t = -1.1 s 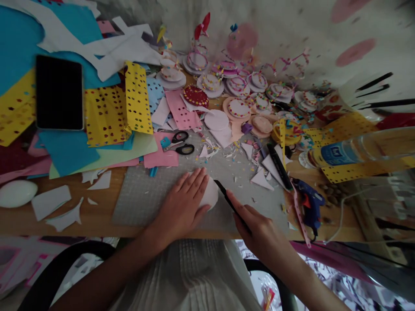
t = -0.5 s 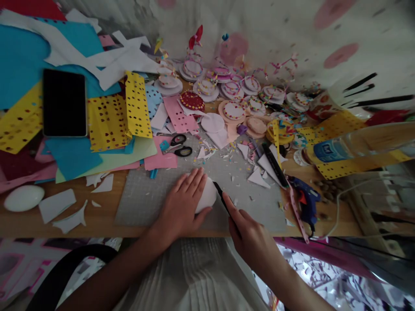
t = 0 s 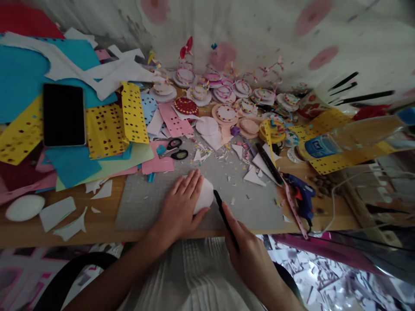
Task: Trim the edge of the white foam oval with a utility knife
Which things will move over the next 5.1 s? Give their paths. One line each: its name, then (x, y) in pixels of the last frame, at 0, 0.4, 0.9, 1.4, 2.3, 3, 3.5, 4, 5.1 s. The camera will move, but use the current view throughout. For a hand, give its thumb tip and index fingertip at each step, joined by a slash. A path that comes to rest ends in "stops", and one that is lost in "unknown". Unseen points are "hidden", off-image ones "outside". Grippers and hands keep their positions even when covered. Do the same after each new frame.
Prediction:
white foam oval: (202, 195) (202, 195) (208, 221) (204, 222) (191, 196) (192, 192) stops
black utility knife: (226, 220) (243, 197) (246, 193) (246, 193) (241, 190) (242, 192) (225, 194) (224, 196) (228, 206)
left hand: (207, 207)/(203, 177) (209, 211)/(204, 177) (216, 241)/(217, 197) (209, 243)/(213, 203) (199, 214)/(205, 195) (204, 209)/(206, 187) stops
right hand: (231, 232)/(223, 204) (246, 207)/(249, 184) (223, 207)/(231, 218) (248, 200)/(260, 224) (245, 198)/(243, 187) (244, 201)/(240, 183) (233, 202)/(223, 182) (230, 203)/(221, 185) (235, 217)/(227, 197)

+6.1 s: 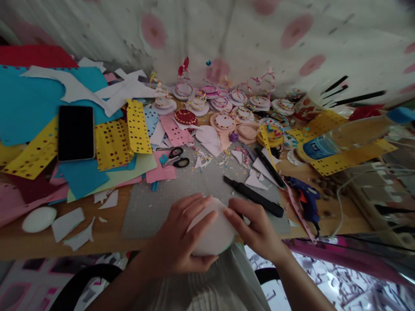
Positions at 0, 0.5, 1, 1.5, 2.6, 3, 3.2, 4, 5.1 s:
white foam oval: (212, 228) (207, 228) (198, 215) (198, 199) (201, 204) stops
black utility knife: (255, 197) (255, 197) (255, 197) (248, 192) (222, 201) (222, 201) (222, 200) (226, 205) (232, 226)
left hand: (211, 249)/(218, 214) (203, 248)/(210, 211) (194, 235)/(211, 217) (202, 218)/(200, 193) (205, 223)/(206, 204) stops
right hand: (225, 210)/(235, 226) (245, 202)/(256, 226) (262, 222)/(255, 216) (256, 203)/(255, 193) (238, 214)/(223, 195) (238, 214)/(223, 195) (238, 214)/(222, 195) (240, 218)/(224, 198) (239, 236)/(230, 214)

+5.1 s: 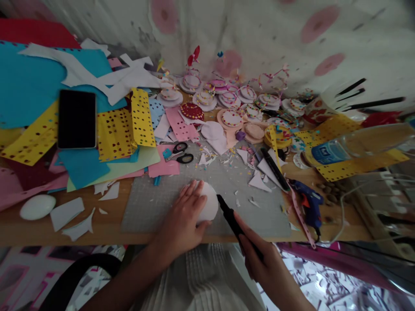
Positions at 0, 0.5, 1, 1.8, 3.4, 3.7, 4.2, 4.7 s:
white foam oval: (203, 201) (203, 200) (215, 223) (197, 208) (204, 201) (203, 202) stops
black utility knife: (236, 226) (266, 205) (270, 204) (270, 204) (266, 190) (246, 196) (233, 197) (233, 198)
left hand: (205, 218)/(209, 202) (205, 217)/(208, 188) (208, 236)/(221, 210) (200, 225)/(199, 188) (202, 222)/(212, 208) (203, 218)/(211, 208) (203, 226)/(210, 213) (205, 226)/(209, 214)
right hand: (241, 236)/(232, 214) (267, 213)/(268, 192) (225, 215)/(232, 221) (241, 195)/(244, 217) (271, 200)/(264, 185) (249, 202)/(240, 186) (238, 202)/(225, 183) (239, 203)/(224, 183)

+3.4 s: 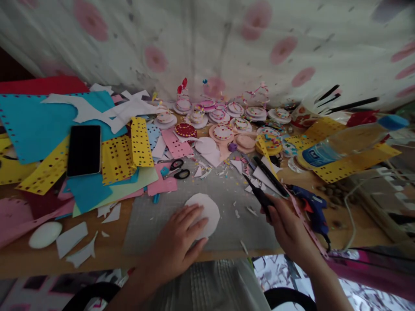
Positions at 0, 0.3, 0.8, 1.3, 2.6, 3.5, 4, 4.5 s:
white foam oval: (202, 215) (202, 217) (202, 220) (202, 220) (202, 219) (202, 218) (192, 216) (195, 224)
black utility knife: (263, 200) (243, 207) (231, 210) (231, 210) (229, 217) (259, 228) (245, 198) (253, 206)
left hand: (202, 238)/(211, 222) (203, 234)/(211, 223) (204, 242)/(210, 228) (206, 242)/(210, 229) (206, 241)/(211, 227) (206, 240)/(212, 226) (169, 214)/(180, 207) unknown
right hand: (267, 209)/(260, 194) (246, 213)/(237, 197) (237, 214)/(221, 195) (237, 215)/(221, 196) (242, 226)/(224, 203) (256, 232)/(253, 208) (234, 209)/(231, 193) (220, 209)/(212, 206)

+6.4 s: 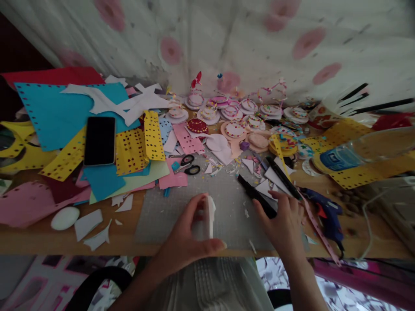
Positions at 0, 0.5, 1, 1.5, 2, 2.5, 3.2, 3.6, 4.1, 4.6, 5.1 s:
white foam oval: (210, 219) (209, 219) (206, 219) (208, 214) (210, 215) (203, 210) (210, 213) stops
black utility knife: (259, 199) (254, 218) (235, 233) (239, 225) (259, 205) (269, 203) (264, 207) (247, 217) (241, 215) stops
left hand: (220, 242)/(206, 197) (217, 229)/(209, 196) (216, 229)/(208, 195) (216, 240)/(210, 195) (222, 243)/(207, 186) (200, 241)/(204, 213) (203, 234)/(213, 223) (216, 234)/(216, 223) (216, 232)/(219, 216) stops
right hand: (255, 199)/(267, 191) (255, 226)/(250, 212) (242, 246)/(234, 226) (245, 235)/(238, 219) (259, 211)/(254, 207) (263, 210)/(263, 205) (262, 219)/(261, 195) (253, 227)/(240, 202) (249, 223)/(233, 201) stops

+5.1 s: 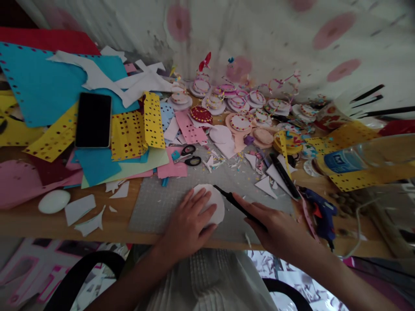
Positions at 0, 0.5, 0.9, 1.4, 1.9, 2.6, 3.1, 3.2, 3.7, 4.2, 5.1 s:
white foam oval: (207, 205) (207, 205) (207, 205) (206, 204) (207, 205) (222, 230) (228, 239) (228, 235) (219, 223) (213, 220) (211, 216)
black utility knife: (241, 209) (244, 213) (245, 219) (246, 236) (279, 238) (275, 199) stops
right hand: (249, 216)/(233, 195) (253, 222)/(236, 198) (252, 231)/(238, 204) (247, 247)/(239, 216) (273, 246)/(271, 215) (236, 210)/(244, 224) (246, 205)/(245, 227) (248, 200)/(245, 222) (281, 188)/(272, 207) (232, 203)/(237, 221) (238, 196)/(230, 210)

